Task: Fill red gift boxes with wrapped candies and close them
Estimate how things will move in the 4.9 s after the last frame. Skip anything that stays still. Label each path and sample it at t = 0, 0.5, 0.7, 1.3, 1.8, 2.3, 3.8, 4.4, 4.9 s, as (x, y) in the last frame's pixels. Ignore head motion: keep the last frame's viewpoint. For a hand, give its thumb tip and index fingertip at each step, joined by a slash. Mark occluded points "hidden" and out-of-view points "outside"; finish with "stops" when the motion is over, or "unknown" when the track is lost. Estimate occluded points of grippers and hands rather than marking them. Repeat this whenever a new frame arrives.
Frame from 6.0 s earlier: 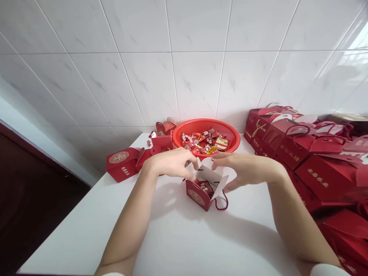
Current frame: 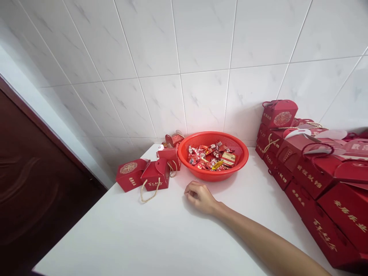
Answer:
red gift box with white label: hidden hidden hidden (182, 201) (191, 202) (205, 211) (224, 207) stops
handful of yellow and red wrapped candies: (217, 165) (217, 165) (217, 165) (217, 165) (217, 165) (217, 165) (216, 161) (219, 149) (217, 145)
right hand: (188, 196)/(186, 199) (189, 191)/(187, 194) (188, 184)/(186, 187) (182, 194)/(180, 179) (197, 190)/(200, 191) (227, 223)/(213, 191) (219, 160)/(218, 160) (221, 150)/(221, 146) (218, 148)/(217, 148)

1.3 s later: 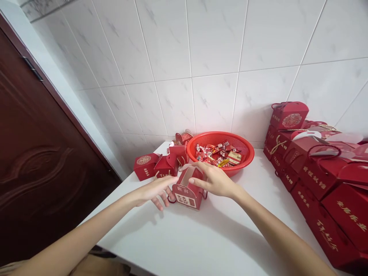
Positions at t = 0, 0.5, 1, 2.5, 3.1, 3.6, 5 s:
red gift box with white label: (189, 190) (197, 193) (209, 202) (227, 199) stops
handful of yellow and red wrapped candies: (223, 163) (223, 163) (223, 163) (222, 159) (226, 147) (223, 143) (231, 140)
left hand: (180, 175)/(180, 185) (185, 173)/(195, 165) (193, 187)/(202, 177) (214, 162)/(218, 150) (223, 159)/(220, 147) (225, 145)/(224, 144) (214, 170)/(220, 166)
right hand: (189, 181)/(188, 170) (203, 181)/(205, 182) (227, 208)/(217, 184) (224, 158)/(223, 158) (227, 148)/(227, 144) (224, 145)/(223, 146) (228, 141)/(231, 141)

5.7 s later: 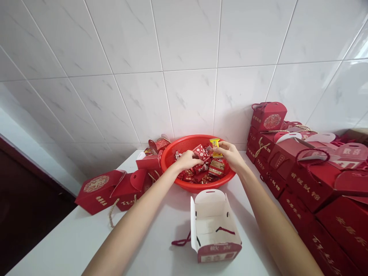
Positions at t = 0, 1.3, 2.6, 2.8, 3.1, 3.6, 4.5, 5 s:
handful of yellow and red wrapped candies: (216, 146) (215, 148) (214, 148) (212, 150) (212, 152) (213, 149) (209, 152) (212, 152)
left hand: (204, 164)/(201, 164) (207, 185)/(219, 177) (207, 164)/(207, 151) (207, 162)/(205, 145) (212, 160)/(207, 145) (200, 150)/(200, 141) (207, 156)/(210, 146) (208, 157)/(206, 139)
right hand: (212, 149)/(214, 147) (215, 148)/(215, 146) (214, 145)/(215, 145) (211, 153)/(212, 149) (208, 158)/(211, 152) (212, 146)/(213, 149) (207, 152)/(208, 152) (208, 149)/(210, 149)

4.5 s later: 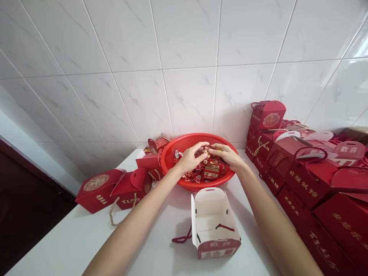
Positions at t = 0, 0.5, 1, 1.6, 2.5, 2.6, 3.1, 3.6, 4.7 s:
handful of yellow and red wrapped candies: (209, 151) (212, 151) (217, 144) (216, 145) (214, 149) (214, 149) (215, 150) (215, 149) (216, 152)
left hand: (207, 154)/(210, 144) (208, 156)/(206, 138) (205, 177)/(211, 170) (201, 162)/(209, 161) (213, 156)/(208, 158) (213, 156)/(208, 159) (212, 151)/(208, 158) (218, 165)/(213, 170) (215, 156)/(209, 162)
right hand: (207, 150)/(208, 150) (209, 147)/(210, 147) (217, 139)/(218, 140) (217, 140)/(218, 141) (214, 142)/(213, 145) (214, 142)/(213, 145) (212, 144)/(211, 147) (215, 142)/(214, 143) (214, 144)/(211, 142)

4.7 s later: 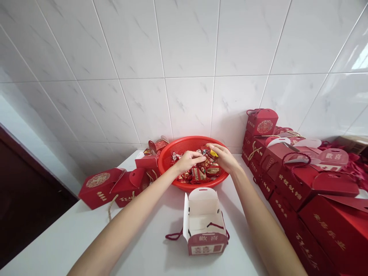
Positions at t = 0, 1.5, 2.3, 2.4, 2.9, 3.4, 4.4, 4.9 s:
red gift box with white label: (205, 223) (209, 231) (206, 227) (206, 227) (205, 231) (205, 230) (206, 229) (205, 224)
handful of yellow and red wrapped candies: (212, 155) (204, 230) (204, 230) (204, 230) hidden hidden hidden hidden
right hand: (209, 147)/(207, 145) (204, 205)/(198, 202) (216, 213)/(208, 201) (213, 213)/(208, 203) (194, 252)/(211, 239) (204, 251)/(215, 256) (210, 227)/(210, 219) (203, 220)/(210, 196)

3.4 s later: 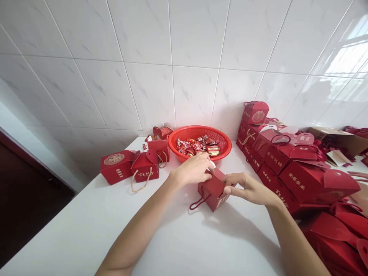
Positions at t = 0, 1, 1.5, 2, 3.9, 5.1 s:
red gift box with white label: (214, 189) (215, 188) (213, 186) (212, 187) hidden (270, 115)
left hand: (209, 175)/(212, 176) (214, 170)/(219, 168) (212, 180)/(210, 177) (213, 182)/(215, 178) (207, 164)/(211, 160) (208, 167)/(211, 161)
right hand: (223, 189)/(226, 198) (222, 181)/(220, 179) (216, 180)/(217, 167) (207, 189)/(210, 173) unknown

